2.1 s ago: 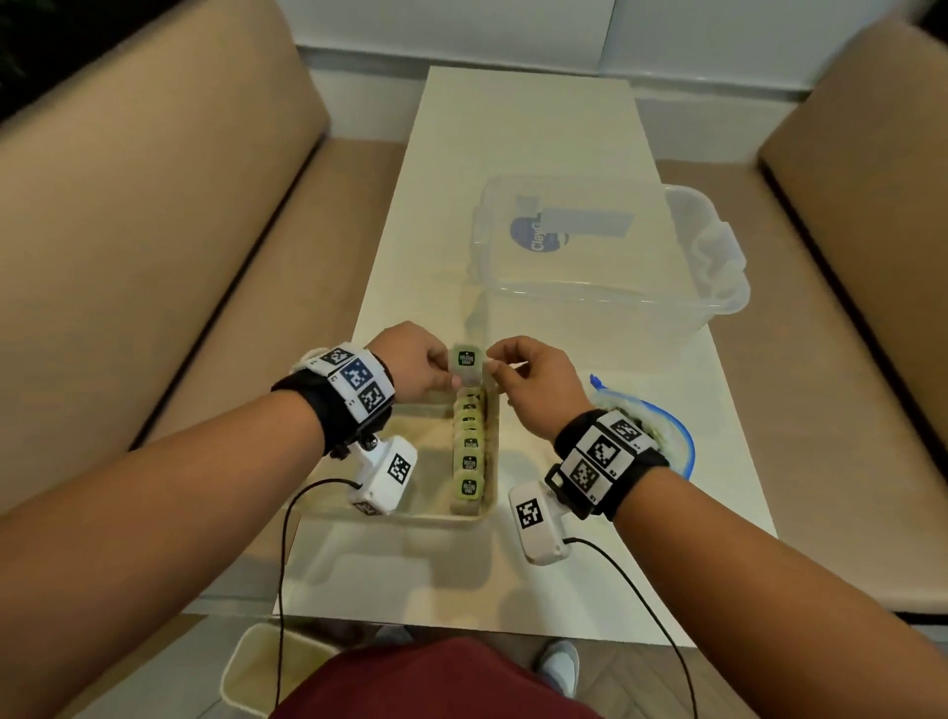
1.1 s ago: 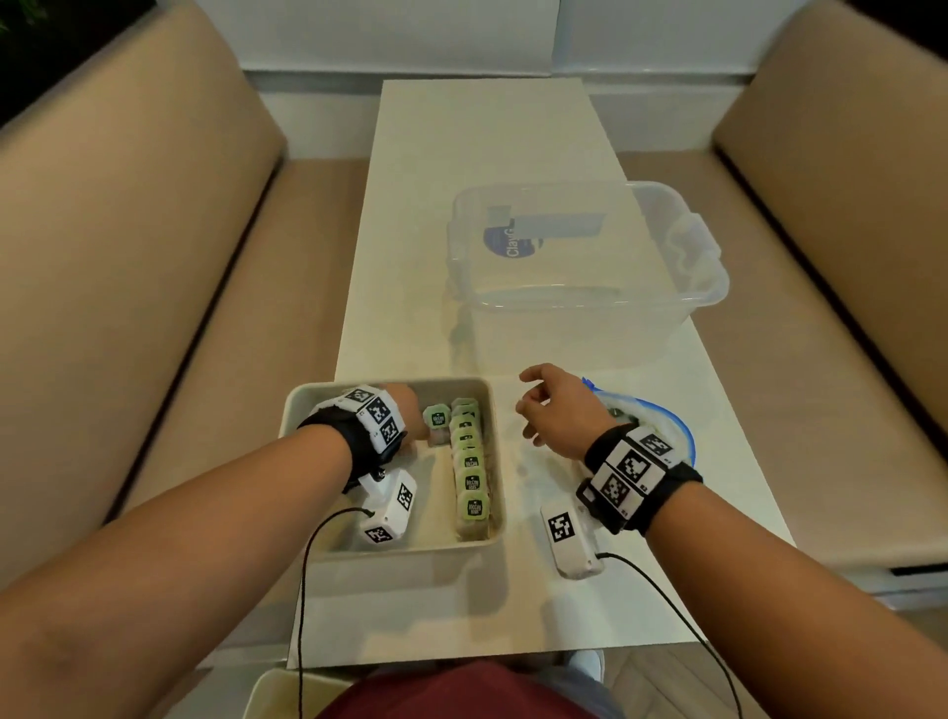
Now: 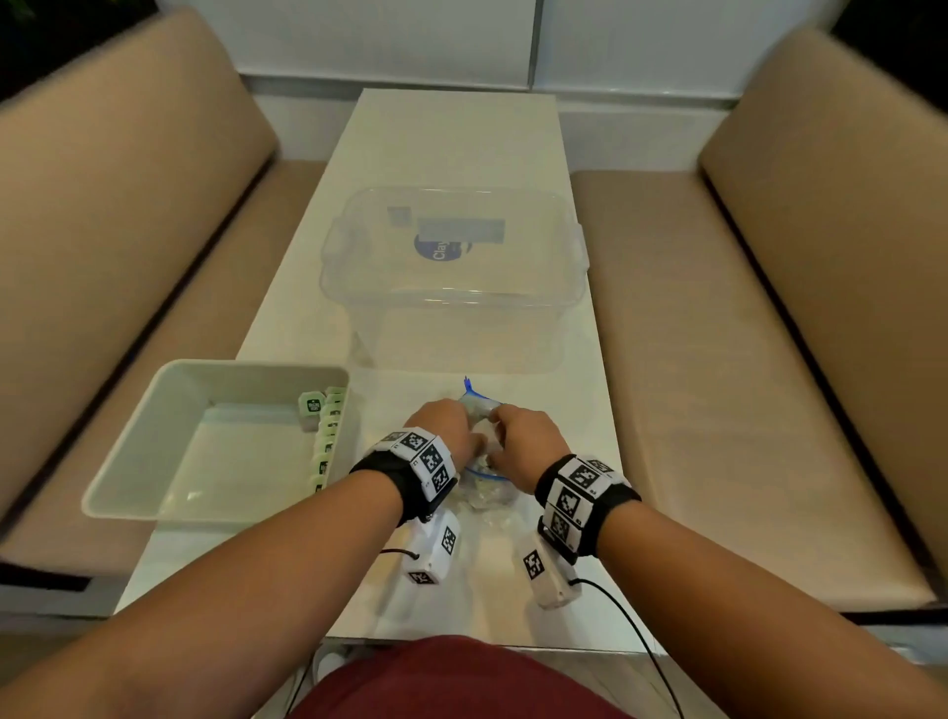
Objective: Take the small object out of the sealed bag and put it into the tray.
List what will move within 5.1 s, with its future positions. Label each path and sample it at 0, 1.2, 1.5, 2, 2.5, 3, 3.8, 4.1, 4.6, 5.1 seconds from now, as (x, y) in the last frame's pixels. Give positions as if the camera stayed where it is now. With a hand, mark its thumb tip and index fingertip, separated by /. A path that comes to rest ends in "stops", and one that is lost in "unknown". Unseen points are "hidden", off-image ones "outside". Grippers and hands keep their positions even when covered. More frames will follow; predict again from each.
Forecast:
clear zip bag with blue seal: (483, 452) (500, 452) (497, 453) (443, 430) stops
small green packet: hidden hidden hidden (481, 376) (411, 361) (331, 340) (270, 352) (259, 350) (273, 373) (309, 412)
small green packet: hidden hidden hidden hidden hidden (373, 373) (313, 348) (303, 348) (332, 344) (355, 376)
small green packet: hidden (550, 396) (552, 397) (513, 381) (446, 364) (386, 366) (305, 350) (295, 348) (325, 347) (358, 365)
left hand: (480, 438)/(466, 436) (485, 446)/(494, 444) (482, 462)/(484, 458) (472, 372)/(471, 375) (401, 340)/(404, 343) (325, 321)/(327, 322) (278, 364)/(268, 366) (269, 356)/(266, 351) (281, 394)/(267, 393) (333, 433)/(291, 435)
right hand: (497, 446)/(490, 427) (547, 408)/(553, 409) (551, 406)/(530, 398) (484, 379)/(482, 379) (408, 369)/(427, 376) (360, 375)/(382, 369) (266, 352)/(289, 366) (264, 360)/(274, 366) (302, 345)/(305, 364) (323, 387)/(338, 376)

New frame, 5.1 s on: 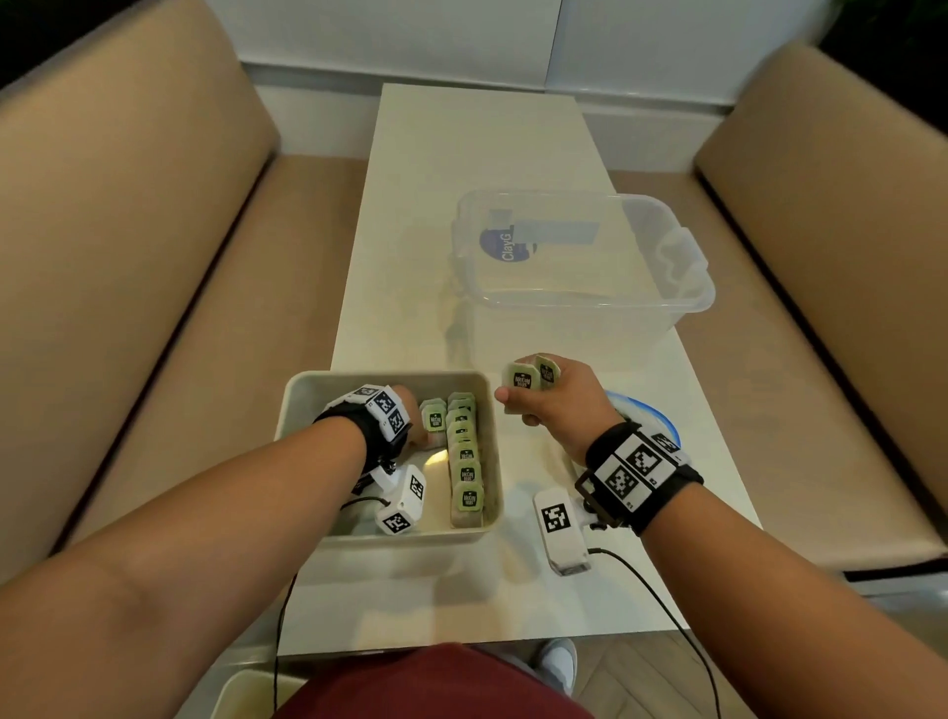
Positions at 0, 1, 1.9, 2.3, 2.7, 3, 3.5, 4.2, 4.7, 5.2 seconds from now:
clear zip bag with blue seal: (646, 422) (646, 422) (646, 422) (646, 422) (646, 422) (646, 422) (646, 422) (647, 450) (642, 460) (634, 454)
small green packet: (521, 381) (463, 377) (436, 433) stops
small green packet: (547, 371) (513, 361) (489, 383) (454, 380) (421, 441) (432, 451) (442, 445) stops
small green packet: hidden hidden hidden hidden hidden hidden hidden hidden (666, 416) (693, 414)
left hand: (467, 439)/(404, 444) (468, 396)/(441, 405) (440, 441)/(402, 440) (458, 374)/(450, 369) (416, 433)/(416, 426) (417, 444)/(416, 436) (469, 386)/(462, 387) (619, 447)/(602, 443) (664, 409)/(625, 428) (614, 460)/(605, 460)
right hand: (498, 394)/(509, 382) (469, 364)/(472, 372) (499, 381)/(491, 380) (453, 392)/(460, 395) (483, 407)/(492, 384) (491, 418)/(495, 392) (568, 391)/(561, 377) (645, 458)/(650, 447) (651, 418)/(650, 428) (679, 421)/(693, 436)

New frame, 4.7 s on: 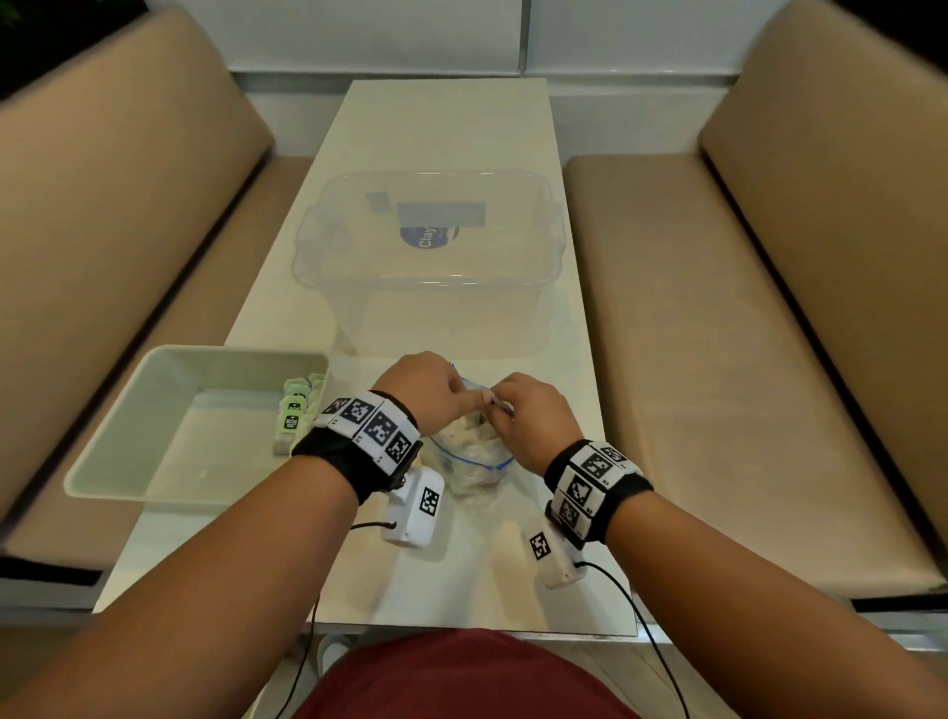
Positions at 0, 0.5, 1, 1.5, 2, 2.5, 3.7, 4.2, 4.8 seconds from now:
clear zip bag with blue seal: (472, 449) (478, 443) (458, 428) stops
small green packet: hidden hidden (454, 416) (438, 386) (409, 388) (278, 363) (285, 441) (283, 432) (283, 432)
small green packet: hidden hidden hidden hidden hidden hidden (343, 382) (303, 373) (263, 388)
small green packet: (499, 403) (521, 401) (518, 385) (467, 386) (458, 367) (345, 359) (345, 387) (319, 374) (321, 367)
left hand: (486, 395)/(451, 414) (460, 449)/(454, 449) (457, 401)/(451, 400) (437, 366)/(433, 374) (390, 389)/(405, 364) (279, 350)/(280, 341) (284, 422)/(280, 413) (267, 376)/(269, 360) (243, 369)/(244, 369)
right hand: (484, 404)/(489, 415) (501, 408)/(524, 424) (521, 395)/(498, 384) (446, 392)/(434, 383) (443, 367)/(430, 374) (309, 366)/(307, 372) (326, 390)/(319, 391) (273, 385)/(289, 375) (291, 378)/(295, 371)

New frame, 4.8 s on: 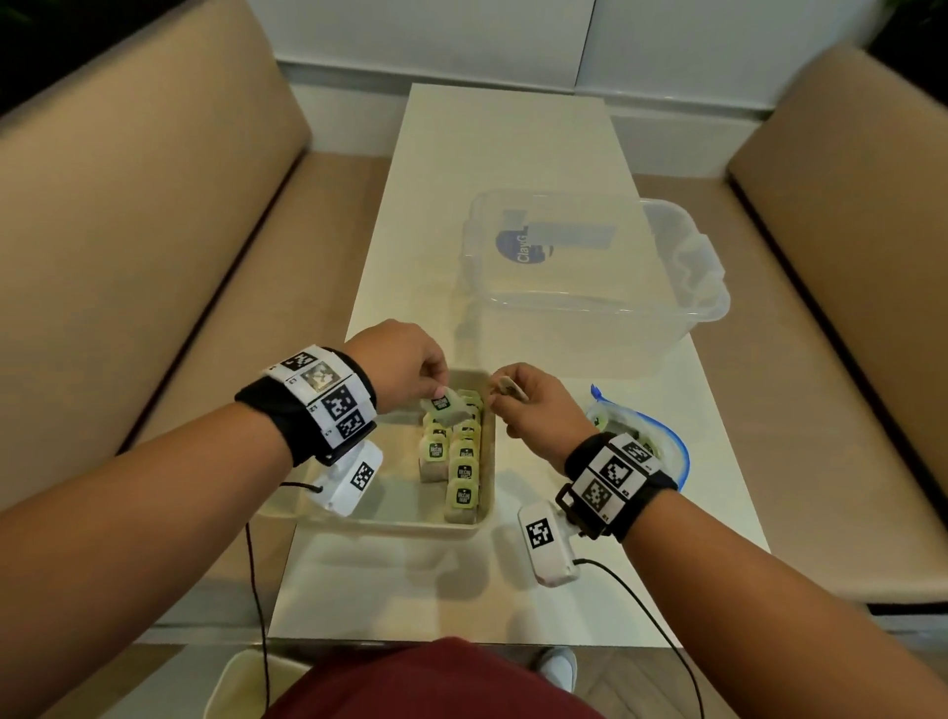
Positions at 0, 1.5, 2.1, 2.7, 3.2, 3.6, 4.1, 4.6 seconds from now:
clear zip bag with blue seal: (643, 440) (643, 440) (643, 440) (643, 440) (639, 465) (633, 478) (647, 474) (639, 461)
small green packet: (444, 406) (433, 464) stops
small green packet: (510, 388) (463, 396) (429, 438) (432, 496) stops
left hand: (442, 389)/(440, 388) (464, 382)/(459, 374) (420, 406)/(421, 418) (439, 480)/(437, 467) (624, 405)/(624, 408) (630, 458)/(618, 469) (647, 459)/(644, 463) (657, 414)/(661, 410)
right hand: (486, 399)/(490, 391) (450, 412)/(463, 385) (477, 410)/(490, 389) (497, 434)/(500, 405) (660, 434)/(652, 425) (671, 488)/(668, 486) (672, 481)/(663, 466) (657, 470)/(652, 408)

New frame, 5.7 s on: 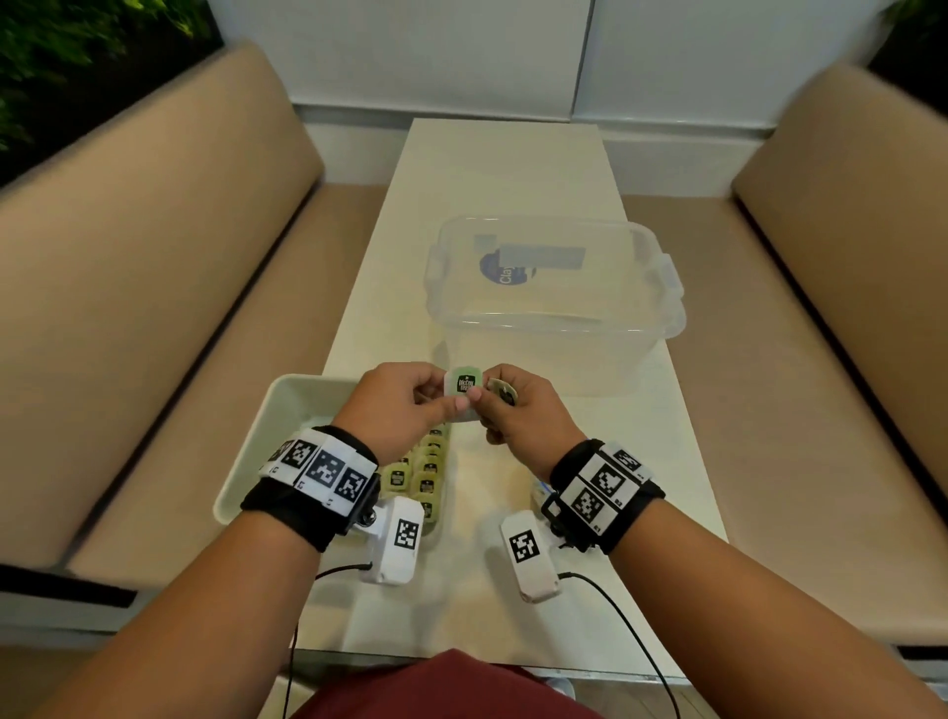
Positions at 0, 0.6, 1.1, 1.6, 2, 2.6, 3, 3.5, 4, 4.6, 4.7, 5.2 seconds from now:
clear zip bag with blue seal: (597, 478) (597, 478) (597, 478) (597, 478) (597, 478) (597, 478) (597, 478) (601, 492) (610, 496) (597, 483) stops
small green packet: (464, 388) (377, 432) (382, 425) stops
small green packet: (504, 391) (451, 396) (434, 407) (401, 385) (391, 399) (385, 436) stops
small green packet: hidden hidden hidden hidden hidden hidden hidden hidden (621, 479) (616, 416) (611, 413) (550, 394)
left hand: (469, 398)/(457, 396) (360, 443)/(356, 445) (379, 439)/(366, 444) (391, 404)/(388, 394) (382, 407)/(376, 407) (382, 447)/(360, 454) (399, 403)/(385, 414) (585, 465)/(582, 471) (605, 476)/(604, 473) (593, 412)/(601, 407) (591, 408)/(594, 403) (533, 378)/(533, 381)
right hand: (469, 390)/(479, 403) (440, 399)/(441, 405) (437, 414)/(428, 404) (401, 386)/(400, 383) (408, 388)/(410, 382) (456, 424)/(455, 402) (504, 425)/(496, 413) (629, 482)/(632, 459) (639, 458)/(636, 453) (607, 426)/(595, 412) (603, 420)/(593, 417) (569, 394)/(565, 394)

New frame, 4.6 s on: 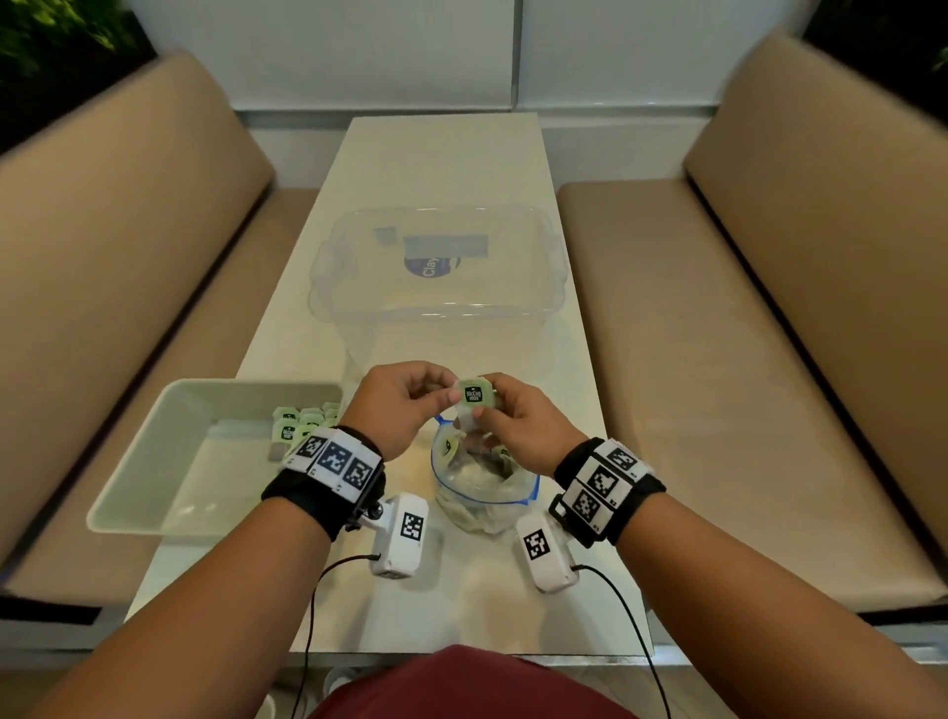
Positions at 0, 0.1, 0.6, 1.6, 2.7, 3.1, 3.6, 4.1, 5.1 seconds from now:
small green packet: (474, 397) (468, 395) (396, 379) (264, 398) (278, 441) stops
small green packet: hidden hidden (454, 377) (328, 389) (294, 405) (252, 406) (248, 473) (262, 458) (270, 454)
left hand: (457, 395)/(459, 390) (452, 391)/(451, 386) (382, 365)/(379, 367) (251, 398)/(248, 398) (266, 399)/(255, 403) (253, 394)/(254, 388) (232, 457)/(238, 452) (277, 440)/(262, 424) (486, 481)/(482, 483)
right hand: (475, 409)/(466, 395) (469, 402)/(463, 400) (429, 379)/(425, 379) (331, 392)/(337, 395) (299, 411)/(298, 420) (254, 415)/(266, 428) (312, 431)/(336, 397) (329, 445)/(348, 412) (499, 508)/(521, 483)

